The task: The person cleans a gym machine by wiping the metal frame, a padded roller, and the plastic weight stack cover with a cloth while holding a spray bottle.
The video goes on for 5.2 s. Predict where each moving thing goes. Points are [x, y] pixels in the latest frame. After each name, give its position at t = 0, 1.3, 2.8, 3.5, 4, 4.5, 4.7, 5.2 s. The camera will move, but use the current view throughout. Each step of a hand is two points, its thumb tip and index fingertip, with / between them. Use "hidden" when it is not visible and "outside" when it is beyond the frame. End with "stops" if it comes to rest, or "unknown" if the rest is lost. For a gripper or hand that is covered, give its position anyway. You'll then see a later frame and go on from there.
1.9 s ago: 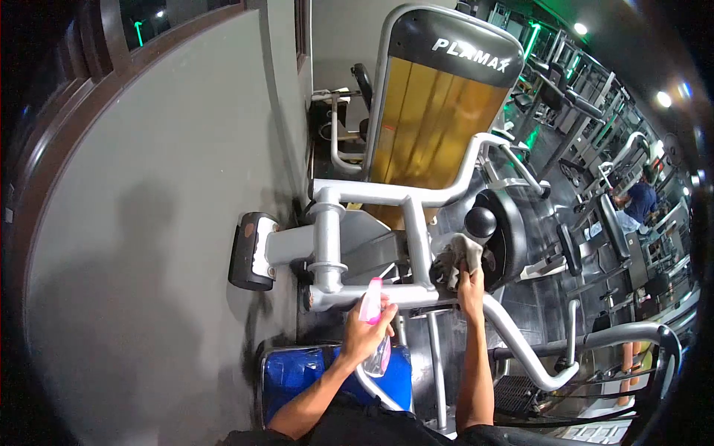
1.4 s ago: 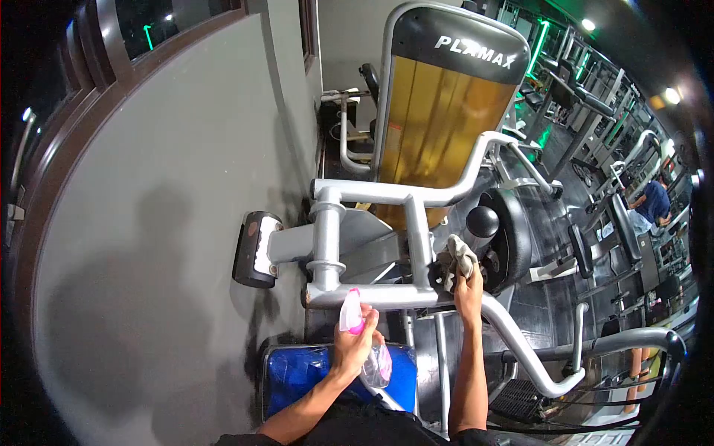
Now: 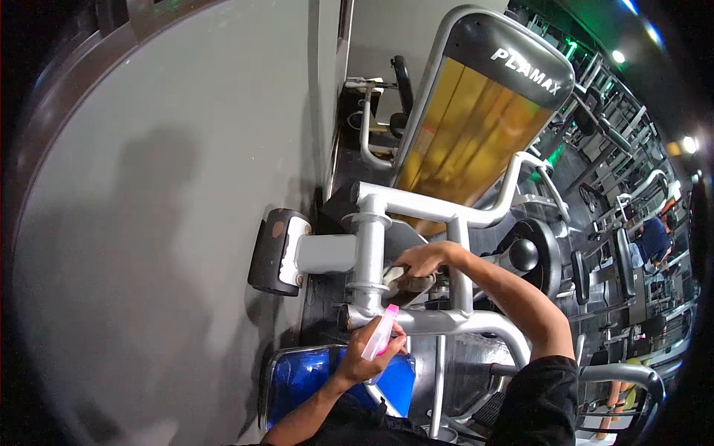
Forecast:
grey cleaning cloth: [404, 281] hidden [401, 255] [451, 281] [452, 239] [462, 270] [477, 318] [489, 255]
right hand: [406, 275]/[392, 271] [373, 259]/[360, 256] [405, 264]/[388, 259] [473, 285]/[457, 266] [463, 260]/[461, 225] [477, 291]/[469, 263] [496, 318]/[488, 301] [474, 265]/[473, 255]

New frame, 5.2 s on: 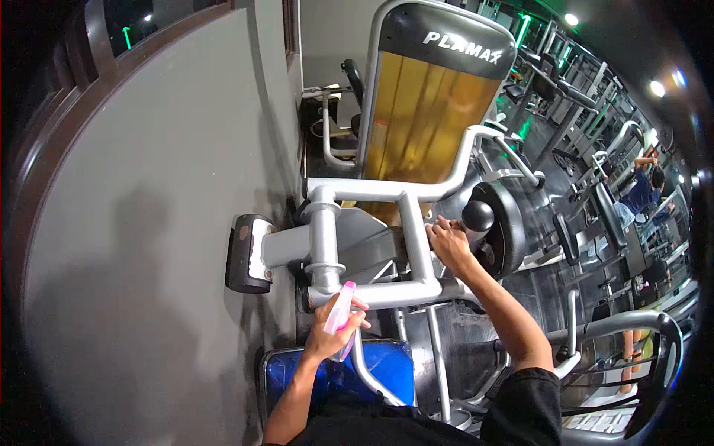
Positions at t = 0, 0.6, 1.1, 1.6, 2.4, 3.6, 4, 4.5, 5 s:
clear spray bottle with pink nozzle: [340, 317] [340, 317] [340, 317] [340, 318] [339, 369] [382, 376] [308, 389] [304, 385] [311, 378]
grey cleaning cloth: [448, 225] [470, 243] [451, 204] [485, 268] [408, 349] [450, 338] [355, 298] [439, 282] [385, 288]
left hand: [361, 311]/[359, 300] [361, 311]/[360, 299] [359, 309]/[360, 300] [359, 311]/[360, 301] [358, 362]/[356, 354] [403, 372]/[400, 367] [325, 377]/[323, 371] [320, 375]/[317, 370] [328, 367]/[325, 361]
right hand: [435, 237]/[432, 228] [481, 246]/[474, 229] [463, 208]/[460, 200] [496, 268]/[495, 249] [431, 339]/[412, 331] [471, 342]/[457, 327] [354, 316]/[344, 299] [440, 295]/[443, 272] [403, 295]/[388, 275]

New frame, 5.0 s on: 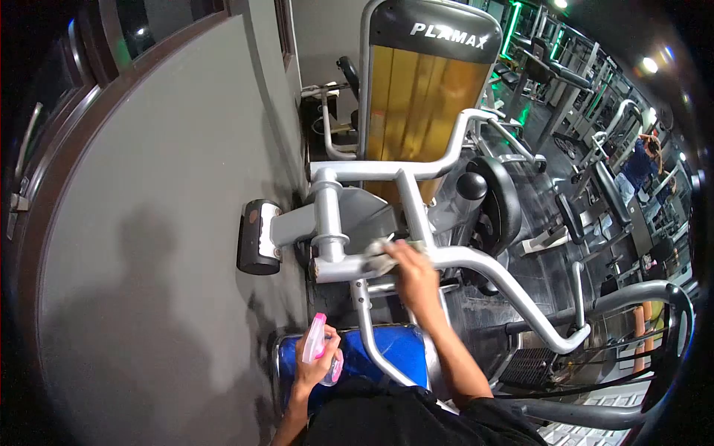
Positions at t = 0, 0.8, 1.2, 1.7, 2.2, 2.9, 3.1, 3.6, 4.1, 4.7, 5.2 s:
clear spray bottle with pink nozzle: [319, 347] [325, 341] [332, 330] [343, 341] [334, 351] [343, 353] [347, 350] [338, 351] [345, 345] [338, 352] [344, 357]
grey cleaning cloth: [386, 255] [417, 244] [472, 248] [442, 264] [416, 284] [421, 284] [415, 287] [400, 291] [386, 297] [416, 287] [407, 294]
left hand: [336, 335]/[333, 330] [343, 333]/[340, 326] [351, 323]/[348, 316] [362, 334]/[359, 324] [352, 342]/[348, 334] [361, 346]/[358, 338] [366, 343]/[362, 334] [356, 343]/[353, 334] [362, 338]/[358, 329] [356, 342]/[352, 334] [359, 346]/[355, 340]
right hand: [404, 262]/[388, 242] [432, 261]/[420, 241] [477, 247]/[478, 235] [444, 283]/[443, 265] [417, 290]/[431, 271] [411, 290]/[425, 276] [408, 297]/[421, 275] [403, 295]/[403, 287] [390, 299]/[394, 287] [411, 292]/[425, 278] [421, 279]/[415, 277]

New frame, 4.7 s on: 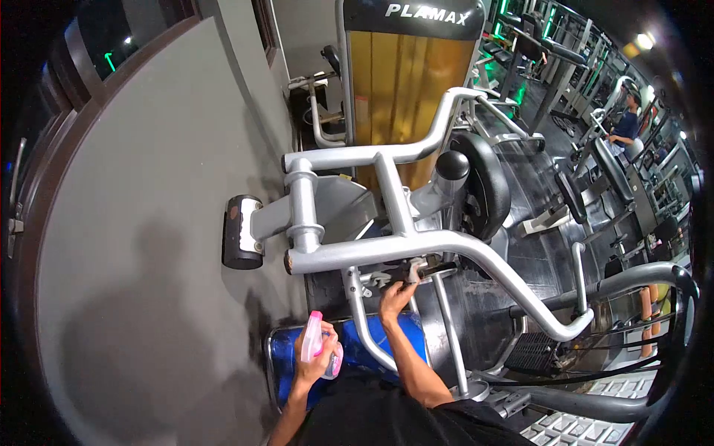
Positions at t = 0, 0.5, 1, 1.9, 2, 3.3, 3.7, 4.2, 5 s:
clear spray bottle with pink nozzle: [317, 345] [324, 349] [322, 345] [295, 332] [292, 335] outside outside outside outside
grey cleaning cloth: [404, 274] [389, 282] [372, 288] [395, 276] [397, 276] [416, 392] [403, 418] [397, 424] outside
left hand: [335, 334]/[331, 325] [338, 338]/[335, 332] [339, 335]/[335, 327] [312, 326]/[308, 317] [310, 329]/[306, 319] outside/[385, 443] outside outside outside
right hand: [398, 279]/[413, 264] [404, 266]/[397, 265] [380, 282]/[383, 274] [394, 282]/[398, 270] [397, 284]/[400, 270] [430, 380]/[411, 380] [412, 401]/[395, 407] [401, 412]/[387, 418] outside

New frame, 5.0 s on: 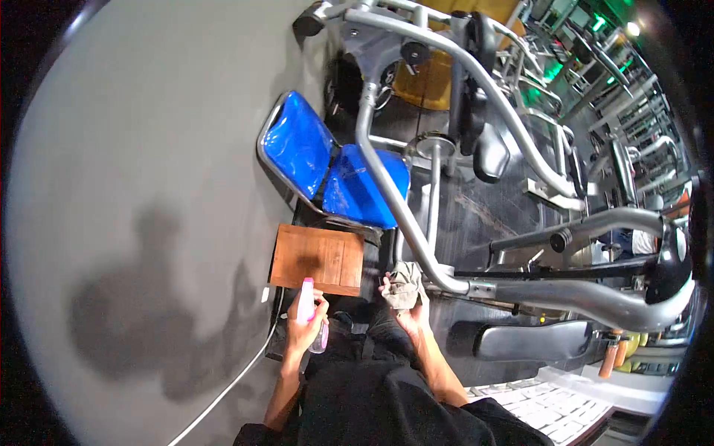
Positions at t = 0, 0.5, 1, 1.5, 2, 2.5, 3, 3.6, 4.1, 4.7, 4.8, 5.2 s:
clear spray bottle with pink nozzle: [309, 311] [392, 328] [456, 320] [476, 277] [491, 248] [513, 272] [543, 276] [543, 264] [532, 247] [528, 259] [527, 260] [506, 261]
grey cleaning cloth: [402, 285] [462, 304] [499, 328] [505, 312] [494, 303] [497, 340] [516, 343] [596, 308] [532, 302] [614, 297] [577, 285] [564, 303]
left hand: [325, 301]/[320, 292] [407, 318]/[404, 309] [471, 317]/[469, 307] [489, 278]/[489, 269] [502, 259]/[503, 253] [517, 288]/[517, 281] [547, 293]/[551, 286] [546, 279]/[551, 274] [539, 264]/[541, 258] [535, 272]/[537, 266] [534, 273]/[535, 267] [516, 273]/[516, 266]
right hand: [421, 276]/[402, 268] [478, 297]/[464, 288] [514, 329]/[509, 318] [518, 314]/[512, 300] [507, 312]/[507, 295] [504, 355]/[509, 337] [524, 356]/[528, 340] [587, 309]/[595, 298] [525, 313]/[540, 308] [605, 297]/[614, 295] [571, 291]/[579, 287] [560, 308]/[572, 308]

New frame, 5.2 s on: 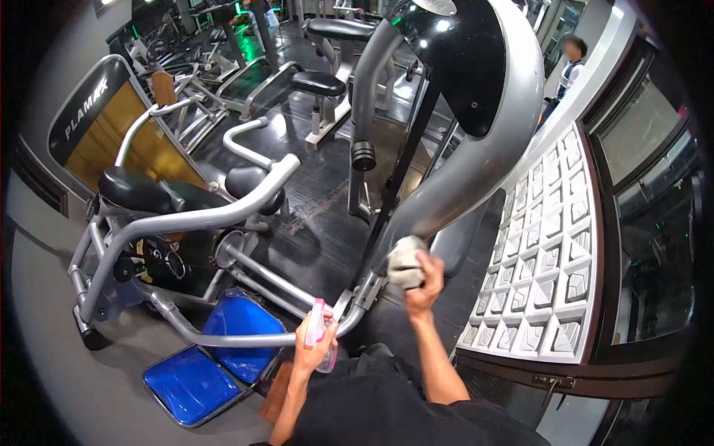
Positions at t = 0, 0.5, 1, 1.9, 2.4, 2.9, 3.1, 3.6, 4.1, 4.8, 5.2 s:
clear spray bottle with pink nozzle: [317, 330] [296, 310] [289, 309] [284, 297] [279, 308] [289, 304] [288, 305] [308, 305] [300, 300] [290, 301] [289, 300]
grey cleaning cloth: [406, 261] [443, 187] [392, 239] [406, 201] [368, 291] [380, 268] [385, 264] [470, 225] [407, 242] [456, 149] [438, 198]
left hand: [335, 321]/[330, 312] [314, 304]/[311, 294] [307, 307]/[304, 295] [303, 294]/[301, 283] [297, 303]/[295, 294] [307, 301]/[306, 291] [307, 303]/[306, 293] [327, 303]/[326, 292] [319, 299]/[318, 288] [310, 298]/[310, 287] [310, 297]/[309, 286]
right hand: [409, 268]/[419, 251] [421, 192]/[416, 174] [371, 249]/[376, 232] [403, 214]/[391, 200] [376, 295]/[376, 285] [393, 262]/[389, 257] [405, 264]/[399, 256] [457, 223]/[472, 218] [396, 252]/[386, 233] [466, 173]/[449, 140] [454, 204]/[459, 157]

